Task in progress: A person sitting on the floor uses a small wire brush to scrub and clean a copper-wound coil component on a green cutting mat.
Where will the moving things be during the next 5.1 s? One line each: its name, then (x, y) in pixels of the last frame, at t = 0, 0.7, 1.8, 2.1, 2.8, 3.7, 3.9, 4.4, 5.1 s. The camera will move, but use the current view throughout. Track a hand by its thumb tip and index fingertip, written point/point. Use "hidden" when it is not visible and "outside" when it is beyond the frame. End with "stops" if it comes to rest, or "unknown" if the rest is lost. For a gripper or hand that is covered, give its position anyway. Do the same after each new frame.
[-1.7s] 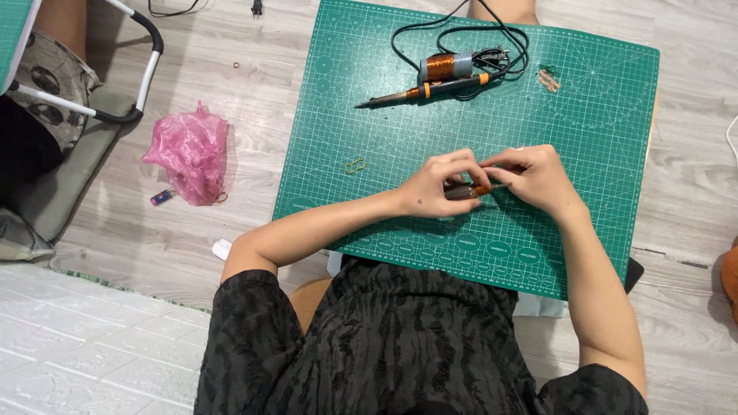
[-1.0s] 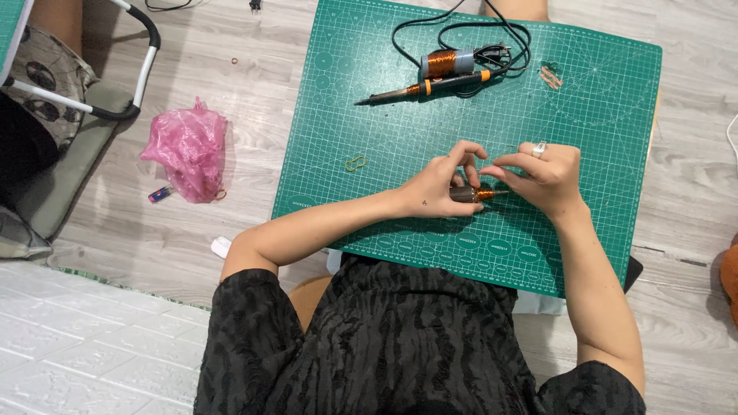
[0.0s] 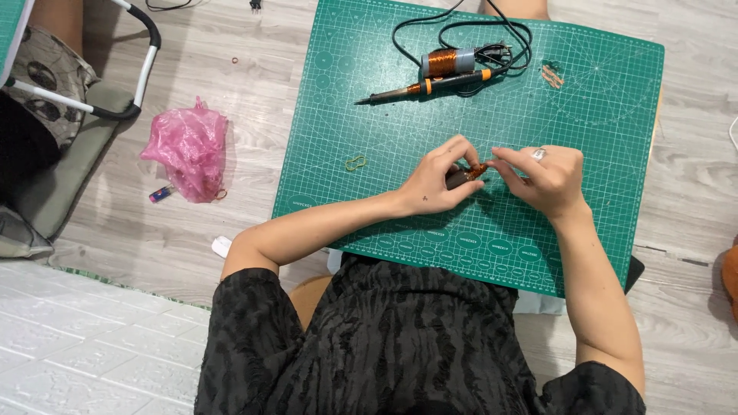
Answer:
dark-handled tool wound with copper coil: (468, 175) (464, 161) (478, 192) (478, 187) (479, 188) (474, 179) (472, 168) (471, 160) (477, 184)
left hand: (481, 182)/(477, 168) (475, 163)/(472, 157) (484, 202)/(490, 181) (483, 198)/(488, 165) (483, 203)/(490, 159) (486, 196)/(482, 171) (485, 181)/(478, 163) (482, 171)/(477, 159) (485, 195)/(483, 179)
right hand: (493, 153)/(500, 156) (513, 151)/(482, 162) (489, 168)/(507, 168) (487, 160)/(527, 167) (496, 151)/(517, 153) (490, 157)/(528, 164) (491, 158)/(520, 168) (495, 167)/(495, 178) (494, 175)/(489, 179)

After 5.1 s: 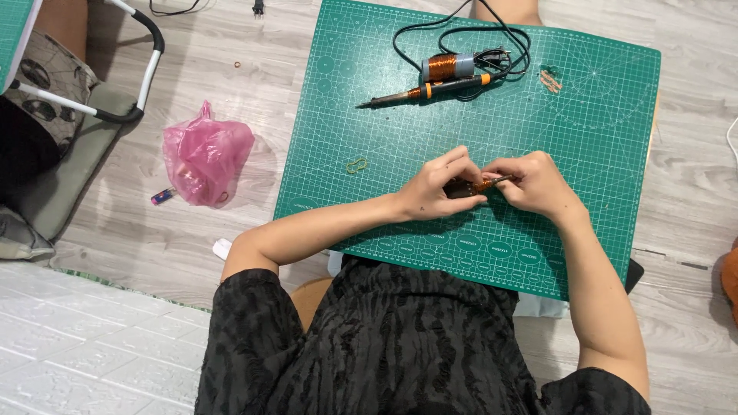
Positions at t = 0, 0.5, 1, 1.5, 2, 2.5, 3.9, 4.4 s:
dark-handled tool wound with copper coil: (475, 187) (478, 189) (477, 193) (477, 193) (472, 180) (467, 167) (474, 189) (475, 182)
left hand: (484, 197)/(481, 181) (484, 206)/(481, 172) (484, 201)/(487, 161) (484, 205)/(486, 183) (484, 189)/(478, 176) (477, 171)/(467, 168) (472, 198)/(475, 192) (469, 195)/(468, 183)
right hand: (492, 178)/(487, 182) (481, 171)/(511, 171) (485, 168)/(520, 167) (487, 165)/(518, 167) (493, 164)/(510, 170) (499, 171)/(486, 174) (479, 166)/(499, 165) (480, 165)/(504, 166)

